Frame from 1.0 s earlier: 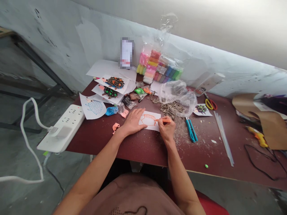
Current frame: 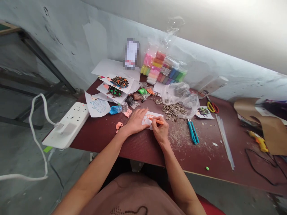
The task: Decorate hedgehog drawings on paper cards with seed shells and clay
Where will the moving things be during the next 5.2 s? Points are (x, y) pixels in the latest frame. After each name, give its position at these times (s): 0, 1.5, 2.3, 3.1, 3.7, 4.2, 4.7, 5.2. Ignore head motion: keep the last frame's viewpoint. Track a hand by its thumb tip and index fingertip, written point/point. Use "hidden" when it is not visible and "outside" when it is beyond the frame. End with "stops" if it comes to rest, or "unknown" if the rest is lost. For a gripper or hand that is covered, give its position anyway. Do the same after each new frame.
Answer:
orange marker pen: (157, 121) (155, 122) (157, 121) (156, 121) (160, 122) (159, 122) (164, 121) (164, 122)
right hand: (153, 119)/(152, 121) (152, 121)/(151, 123) (154, 120)/(153, 122) (154, 121)/(153, 123) (156, 120)/(155, 123) (156, 120)/(155, 122) (161, 120)/(160, 123) (160, 120)/(159, 123)

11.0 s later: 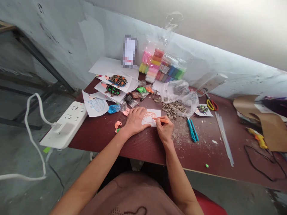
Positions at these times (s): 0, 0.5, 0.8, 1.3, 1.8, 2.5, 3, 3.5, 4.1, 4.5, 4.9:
orange marker pen: (161, 120) (164, 120) (164, 120) (160, 120) (155, 120) (156, 121) (158, 120) stops
right hand: (159, 118)/(157, 121) (161, 118)/(160, 121) (161, 118)/(160, 121) (157, 118)/(155, 121) (153, 119)/(152, 120) (153, 119)/(152, 121) (155, 119)/(154, 121) stops

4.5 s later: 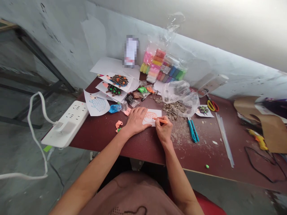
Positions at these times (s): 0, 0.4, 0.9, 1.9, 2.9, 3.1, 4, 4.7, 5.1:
right hand: (158, 119)/(156, 121) (157, 119)/(156, 122) (159, 119)/(158, 122) (163, 119)/(161, 122) (161, 119)/(160, 123) stops

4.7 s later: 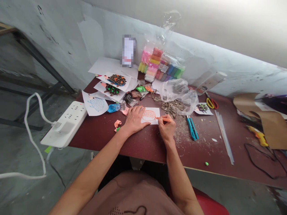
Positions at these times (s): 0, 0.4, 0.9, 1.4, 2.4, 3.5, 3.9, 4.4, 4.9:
orange marker pen: (164, 119) (162, 119) (163, 120) (155, 120) (152, 120) (155, 119) stops
right hand: (161, 117)/(159, 121) (160, 118)/(158, 120) (160, 118)/(159, 121) (151, 118)/(150, 120) (149, 119)/(148, 121) (152, 118)/(151, 121) stops

